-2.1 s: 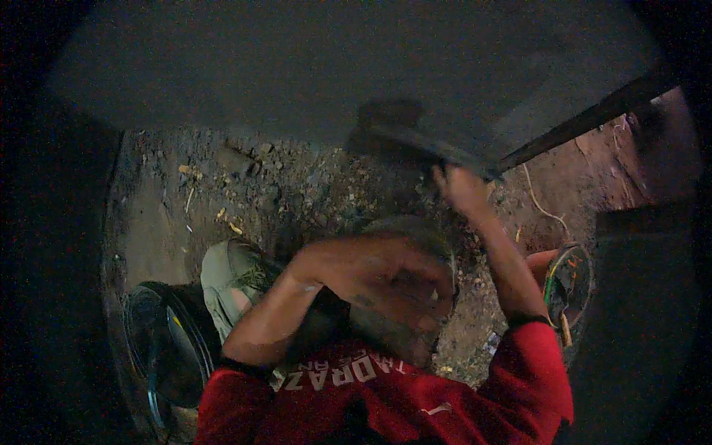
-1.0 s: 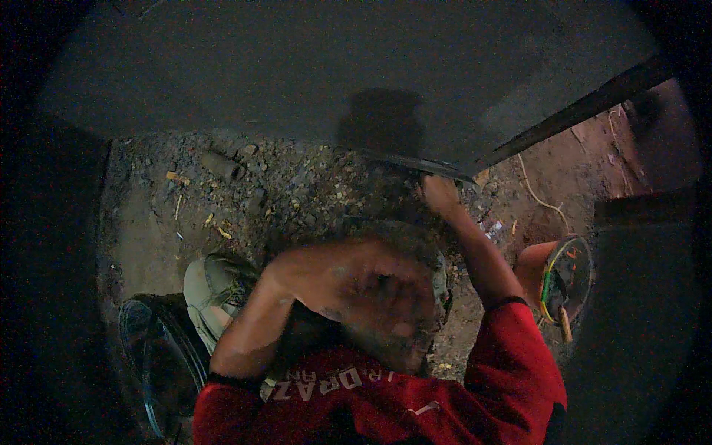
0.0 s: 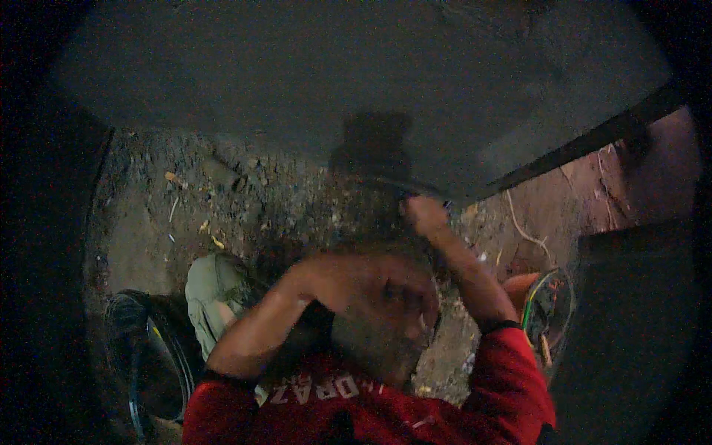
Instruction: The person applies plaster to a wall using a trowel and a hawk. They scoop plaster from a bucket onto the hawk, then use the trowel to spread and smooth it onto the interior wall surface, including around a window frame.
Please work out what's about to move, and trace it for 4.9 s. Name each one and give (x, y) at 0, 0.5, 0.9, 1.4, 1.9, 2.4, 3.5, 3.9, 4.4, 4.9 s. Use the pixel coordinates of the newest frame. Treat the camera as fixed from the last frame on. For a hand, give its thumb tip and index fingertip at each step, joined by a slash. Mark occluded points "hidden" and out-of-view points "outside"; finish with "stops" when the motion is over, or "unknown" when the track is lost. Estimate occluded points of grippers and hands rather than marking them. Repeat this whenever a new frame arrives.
black rectangular plastering float: (400, 188) (432, 66) (470, 161) (451, 188) (407, 199) (468, 158) (406, 190) (368, 112) (412, 182) (590, 158)
left hand: (408, 342)/(427, 327) (391, 334)/(408, 321) (392, 344)/(411, 330) (399, 344)/(416, 328) (405, 356)/(408, 337) (408, 348)/(412, 332) (397, 344)/(408, 331) (400, 339)/(405, 330) (408, 343)/(415, 332) (408, 289)/(412, 288)
right hand: (401, 208)/(414, 208) (409, 102)/(414, 120) (463, 187)/(468, 193) (437, 196)/(450, 203) (407, 217)/(417, 218) (451, 197)/(464, 205) (405, 204)/(420, 204) (362, 142)/(383, 150) (404, 196)/(414, 194) (547, 173)/(544, 176)

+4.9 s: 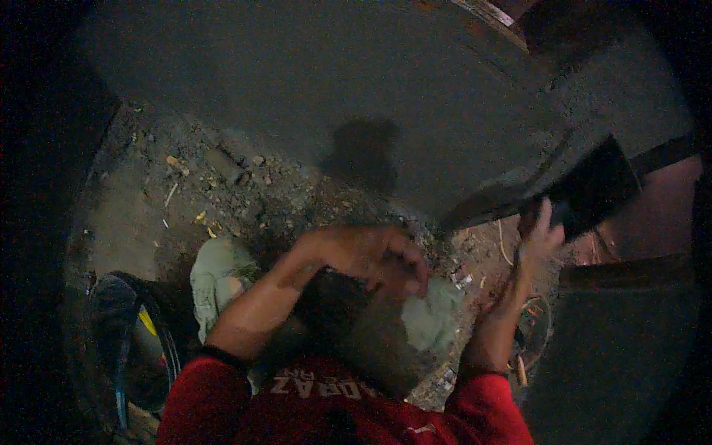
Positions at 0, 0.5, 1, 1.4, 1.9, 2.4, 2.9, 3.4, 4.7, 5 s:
black rectangular plastering float: (581, 191) (525, 304) (505, 311) (489, 272) (493, 274) (491, 282) (515, 312) (519, 298) (308, 154) (339, 106)
small wooden-handled trowel: (520, 358) (520, 358) (520, 358) (516, 350) (522, 353) (511, 357) (539, 354) (521, 370) hidden hidden
left hand: (414, 292)/(414, 293) (460, 305)/(458, 314) (476, 321)/(478, 315) (464, 280)/(464, 280) (473, 283)/(473, 283) (469, 284)/(469, 285) (494, 313)/(494, 312) (500, 294)/(500, 302) (319, 167)/(308, 173) (358, 142)/(329, 148)
right hand: (540, 202)/(537, 204) (522, 313)/(515, 305) (501, 324)/(495, 317) (517, 365)/(523, 366) (522, 362)/(523, 369) (517, 370)/(504, 380) (513, 369)/(521, 369) (509, 377)/(520, 380) (570, 305)/(573, 296) (564, 278)/(569, 262)

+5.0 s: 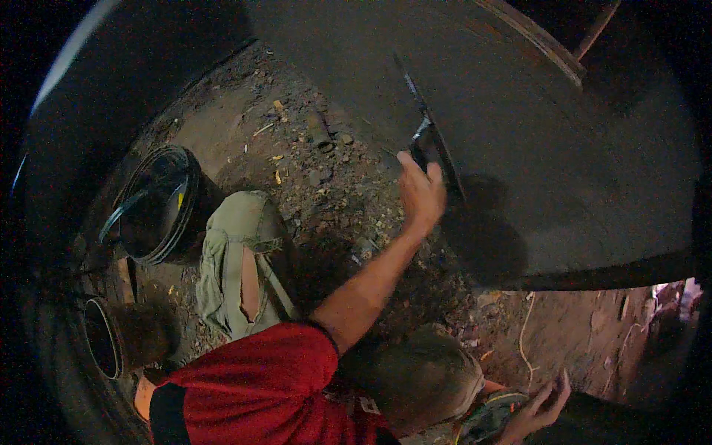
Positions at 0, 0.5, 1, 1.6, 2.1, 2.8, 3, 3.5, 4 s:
black rectangular plastering float: (429, 127) (535, 113) (500, 22) (400, 158) (466, 120) (416, 137) (439, 127) (374, 127) (368, 123)
left hand: (432, 164)/(407, 159) (458, 202)/(454, 173) (314, 73)/(304, 59) (201, 59)/(220, 52) (225, 61)/(244, 60) (218, 63)/(236, 63) (221, 67)/(238, 67) (207, 68)/(226, 65) (211, 71)/(230, 69)
right hand: (553, 386)/(567, 372) (440, 201)/(460, 196) (459, 119)/(468, 122) (385, 173)/(399, 181) (423, 137)/(433, 173) (401, 155)/(413, 176) (403, 145)/(413, 169) (360, 140)/(374, 147) (350, 137)/(365, 143)

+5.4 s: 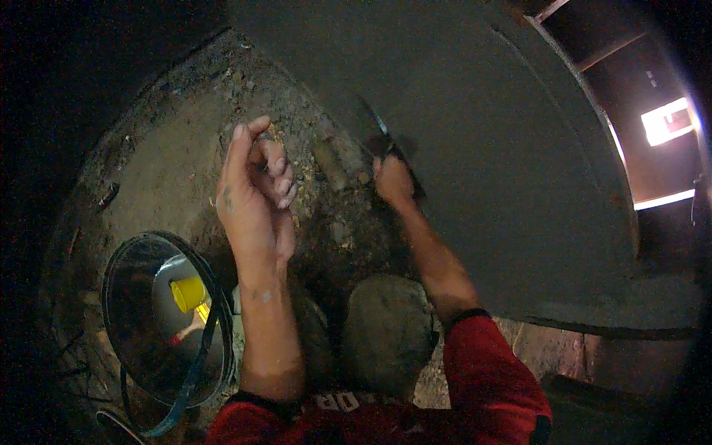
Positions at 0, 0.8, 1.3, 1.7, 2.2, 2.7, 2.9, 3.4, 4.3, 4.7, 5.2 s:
black rectangular plastering float: (390, 142) (395, 187) (458, 169) (419, 202) (403, 142) (510, 190) (433, 238) (451, 201) (413, 184) (551, 188) (439, 239)
left hand: (239, 128)/(269, 121) (252, 127)/(286, 119) (261, 123)/(293, 119) (276, 128)/(308, 122) (252, 133)/(283, 124) (271, 128)/(301, 124) (302, 125)/(328, 125) (286, 140)/(308, 135) (296, 132)/(316, 129) (286, 138)/(309, 132) (313, 130)/(326, 124)
right hand: (375, 160)/(385, 171) (380, 205)/(390, 206) (443, 193)/(452, 201) (398, 217)/(407, 224) (387, 154)/(394, 168) (473, 205)/(473, 216) (417, 247)/(423, 254) (433, 222)/(443, 228) (400, 198)/(405, 204) (514, 201)/(502, 217) (423, 251)/(427, 255)

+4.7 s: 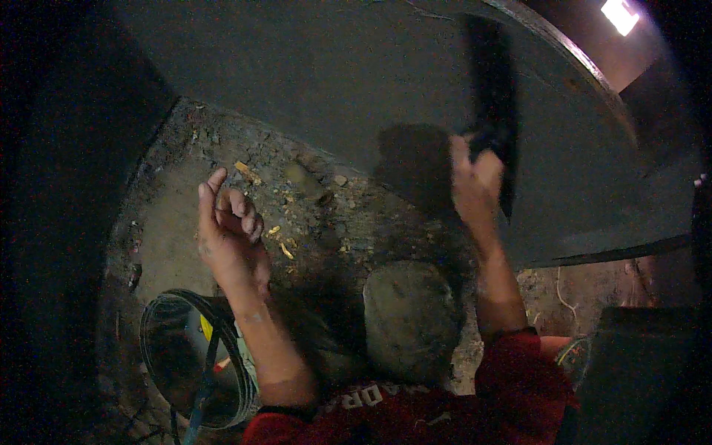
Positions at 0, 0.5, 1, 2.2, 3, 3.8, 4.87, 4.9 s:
black rectangular plastering float: (492, 111) (432, 212) (502, 176) (500, 185) (538, 152) (368, 160) (360, 83) (343, 72)
left hand: (202, 187)/(225, 174) (212, 174)/(233, 162) (218, 172)/(239, 161) (227, 172)/(247, 166) (218, 179)/(242, 167) (210, 178)/(230, 166) (231, 165)/(251, 157) (233, 163)/(252, 154)
right hand: (453, 143)/(458, 164) (420, 229)/(428, 231) (481, 212)/(487, 226) (490, 220)/(501, 231) (509, 186)/(514, 205) (358, 174)/(365, 177) (325, 112)/(338, 128) (311, 98)/(325, 116)

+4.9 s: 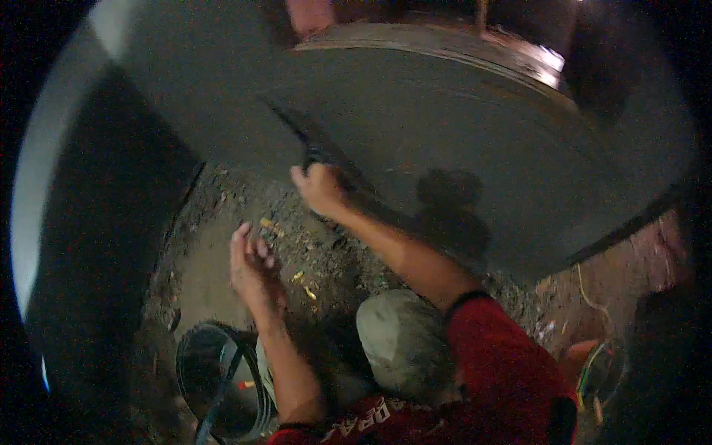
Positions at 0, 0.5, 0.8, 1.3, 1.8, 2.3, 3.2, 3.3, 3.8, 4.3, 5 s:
black rectangular plastering float: (316, 145) (508, 133) (513, 198) (414, 145) (611, 217) (421, 232) (418, 234) (406, 221) (395, 222) (503, 117) (415, 226)
left hand: (238, 230)/(252, 223) (237, 237)/(248, 229) (236, 235)/(249, 228) (237, 236)/(249, 228) (236, 235)/(249, 227) (232, 229)/(244, 222) (231, 227)/(248, 219) (225, 238)/(243, 229) (231, 231)/(248, 223) (252, 224)/(274, 216) (238, 224)/(257, 215)
right hand: (295, 171)/(310, 183) (466, 170)/(467, 177) (470, 220)/(467, 226) (401, 180)/(410, 193) (571, 219)/(562, 231) (420, 254)/(432, 254) (412, 253)/(423, 250) (403, 240)/(417, 240) (392, 248)/(404, 244) (461, 175)/(469, 187) (410, 244)/(420, 245)

